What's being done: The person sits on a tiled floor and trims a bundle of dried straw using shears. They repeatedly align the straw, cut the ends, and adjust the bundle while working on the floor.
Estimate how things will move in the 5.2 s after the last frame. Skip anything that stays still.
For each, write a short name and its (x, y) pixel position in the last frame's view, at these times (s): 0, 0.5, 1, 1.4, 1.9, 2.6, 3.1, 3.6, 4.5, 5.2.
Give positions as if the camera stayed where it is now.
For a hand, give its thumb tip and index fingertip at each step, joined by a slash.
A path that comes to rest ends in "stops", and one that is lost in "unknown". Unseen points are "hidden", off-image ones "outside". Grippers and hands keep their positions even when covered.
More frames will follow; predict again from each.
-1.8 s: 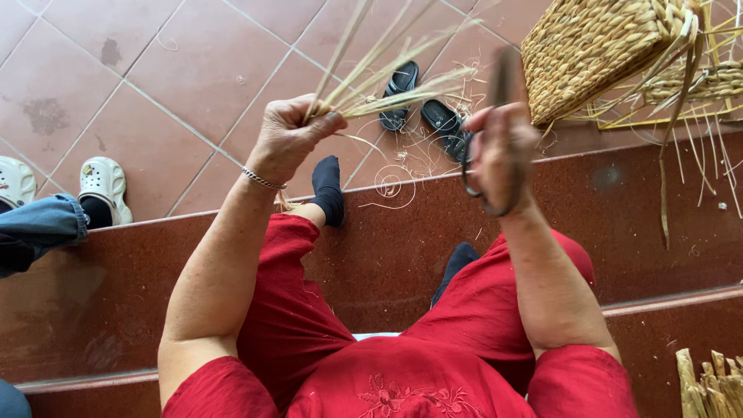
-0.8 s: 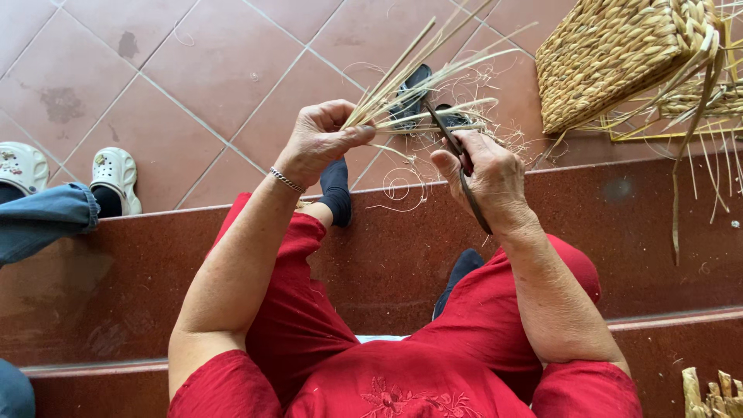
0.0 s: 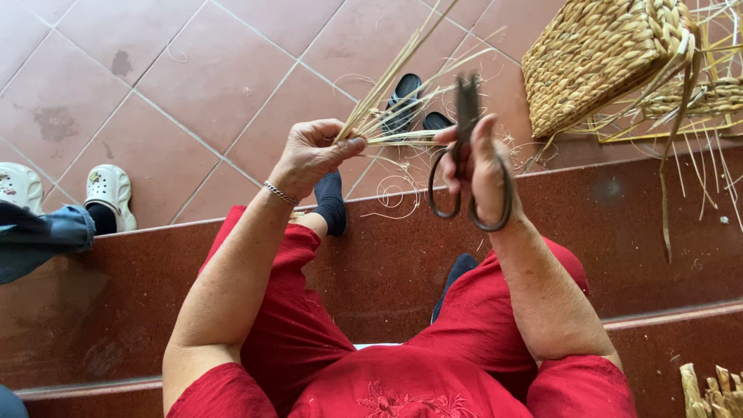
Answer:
bundle of thin pale straw strips: (346, 135) (342, 139) (348, 139) (346, 138) (325, 117) (311, 75) (328, 82) (336, 94) (335, 94) (326, 86)
dark metal shears: (467, 145) (487, 140) (491, 139) (489, 142) (535, 127) (478, 147) (456, 152) (457, 151) (449, 157) (476, 150)
left hand: (359, 143)/(362, 140) (357, 150)/(359, 145) (359, 150)/(360, 146) (360, 149)/(358, 145) (342, 123)/(343, 122) (331, 80)/(329, 78) (348, 89)/(347, 91) (357, 101)/(355, 107) (352, 97)/(353, 106) (336, 78)/(349, 79)
right hand: (495, 121)/(441, 142) (512, 123)/(464, 135) (520, 122)/(464, 140) (526, 116)/(462, 141) (590, 102)/(517, 119) (494, 137)/(454, 144) (494, 133)/(431, 154) (491, 133)/(432, 153) (478, 143)/(424, 159) (447, 146)/(451, 141)

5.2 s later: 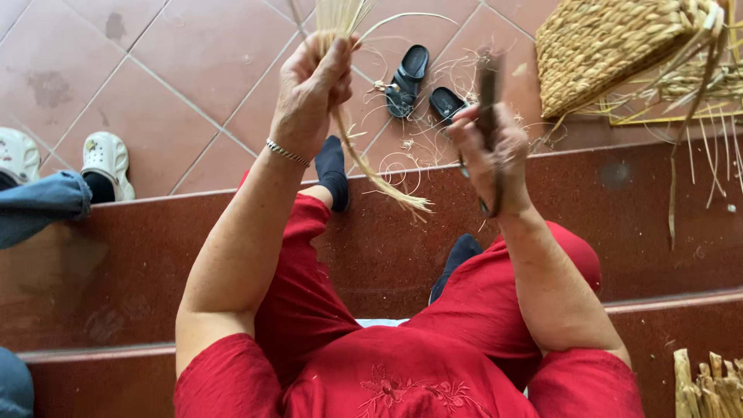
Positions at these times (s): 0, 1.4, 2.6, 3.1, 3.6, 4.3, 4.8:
bundle of thin pale straw strips: (330, 52) (428, 129) (569, 158) (545, 137) (546, 162) (573, 152) (565, 156)
dark metal shears: (488, 128) (515, 128) (677, 161) (583, 137) (636, 158) (654, 165) (656, 165)
left hand: (341, 43)/(354, 45) (418, 161)/(417, 130) (331, 131)/(337, 113) (504, 179)/(501, 158) (382, 156)/(378, 129) (371, 186)/(375, 179) (404, 204)/(409, 202)
right hand: (456, 122)/(461, 118) (506, 113)/(491, 110) (674, 130)/(653, 136) (551, 126)/(551, 118) (637, 118)/(621, 135) (670, 131)/(653, 143) (680, 130)/(663, 138)

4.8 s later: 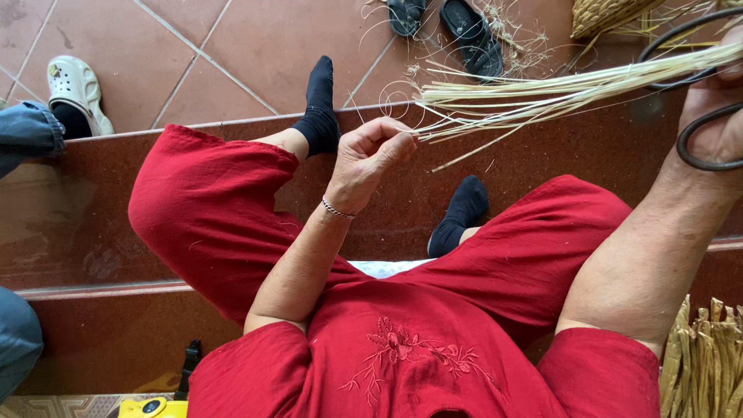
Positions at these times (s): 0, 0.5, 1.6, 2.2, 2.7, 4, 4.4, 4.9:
bundle of thin pale straw strips: (604, 81) (609, 60) outside outside outside outside outside outside
dark metal shears: (708, 93) (703, 84) (513, 47) (509, 1) outside (479, 22) (479, 14) outside
left hand: (407, 140)/(413, 137) (396, 137)/(397, 142) outside outside outside outside/(358, 16) outside/(375, 10) (376, 9)/(363, 21)
right hand: outside/(725, 59) outside (527, 13)/(500, 29) outside outside (453, 21)/(462, 19) outside/(448, 32) outside

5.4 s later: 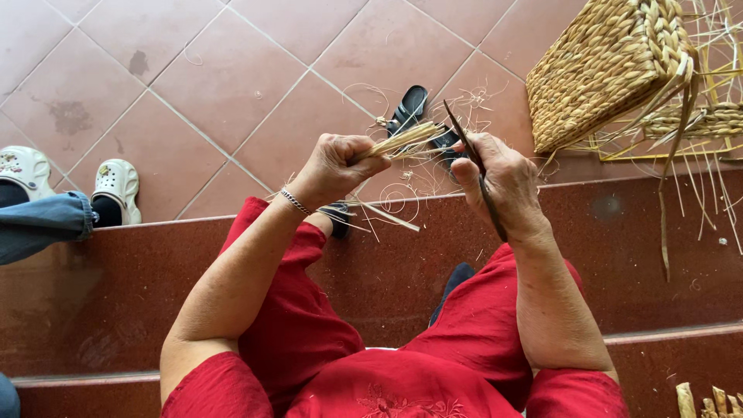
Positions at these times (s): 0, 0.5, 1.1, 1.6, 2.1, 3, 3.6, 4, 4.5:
bundle of thin pale straw strips: (367, 153) (357, 131) (368, 122) (399, 139) (405, 146) (420, 156) (442, 167) (387, 185) (335, 195)
dark metal shears: (476, 163) (508, 147) (459, 170) (462, 182) (521, 176) (528, 206) (532, 198) (653, 186) (473, 262)
left hand: (387, 163)/(376, 169) (377, 139)/(373, 148) (383, 130)/(388, 129) (413, 148)/(414, 142) (418, 160)/(421, 154) (431, 174)/(430, 173) (456, 182)/(445, 184) (428, 188)/(424, 192) (344, 222)/(358, 180)
right hand: (457, 161)/(461, 145) (508, 143)/(483, 149) (462, 154)/(433, 164) (474, 164)/(439, 186) (507, 162)/(502, 155) (518, 207)/(508, 190) (551, 196)/(508, 203) (715, 169)/(631, 163) (448, 266)/(472, 248)

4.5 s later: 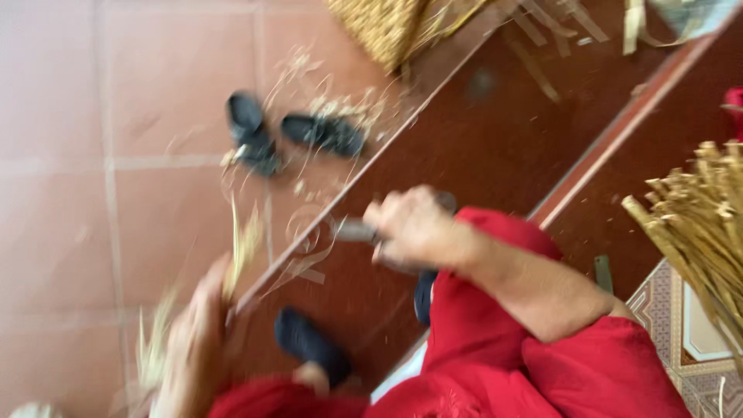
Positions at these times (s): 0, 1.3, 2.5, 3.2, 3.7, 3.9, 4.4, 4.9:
bundle of thin pale straw strips: (215, 296) (371, 186) outside (594, 30) (618, 21) (646, 15) outside outside
dark metal shears: (389, 235) (416, 181) (507, 3) (598, 45) (626, 36) (659, 17) outside outside
left hand: (249, 307)/(223, 264) (400, 192)/(391, 171) outside (618, 50)/(604, 53) (639, 44)/(622, 47) (669, 29)/(651, 32) outside/(676, 2) outside
right hand: (372, 256)/(378, 223) (438, 189)/(468, 142) outside unknown

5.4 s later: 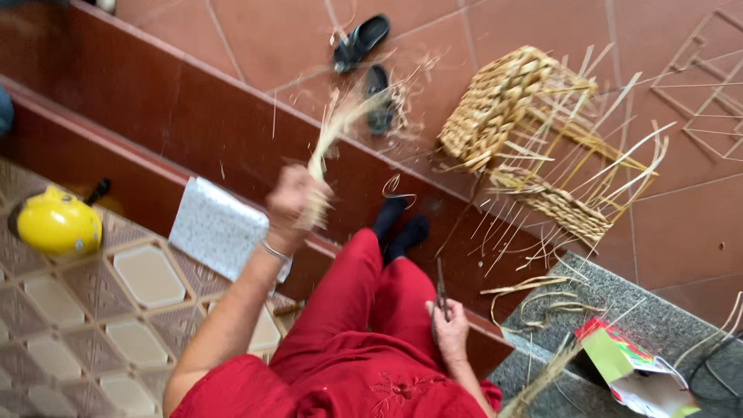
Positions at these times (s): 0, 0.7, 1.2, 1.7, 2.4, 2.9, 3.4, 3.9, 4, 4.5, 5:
bundle of thin pale straw strips: (319, 157) (212, 112) (196, 162) (252, 118) (238, 103) (277, 196) (248, 153) (268, 116) (268, 126) (284, 207) (317, 147)
dark metal shears: (442, 302) (385, 271) (342, 255) (396, 253) (294, 251) (240, 274) (231, 278) (278, 305) (297, 310) (312, 299) (327, 289)
left hand: (322, 189)/(326, 189) (205, 111)/(205, 113) (224, 170)/(228, 176) (244, 155)/(247, 148) (200, 121)/(207, 116) (263, 166)/(263, 167) (217, 121)/(221, 128) (219, 101)/(230, 105) (226, 109)/(235, 114) (273, 182)/(274, 188) (311, 133)/(313, 143)
right hand: (426, 295)/(436, 292) (370, 273)/(384, 269) (330, 261)/(343, 256) (382, 250)/(392, 251) (282, 246)/(294, 249) (234, 268)/(228, 276) (228, 268)/(227, 274) (295, 297)/(293, 309) (306, 301)/(309, 315) (318, 289)/(321, 311) (332, 278)/(335, 303)

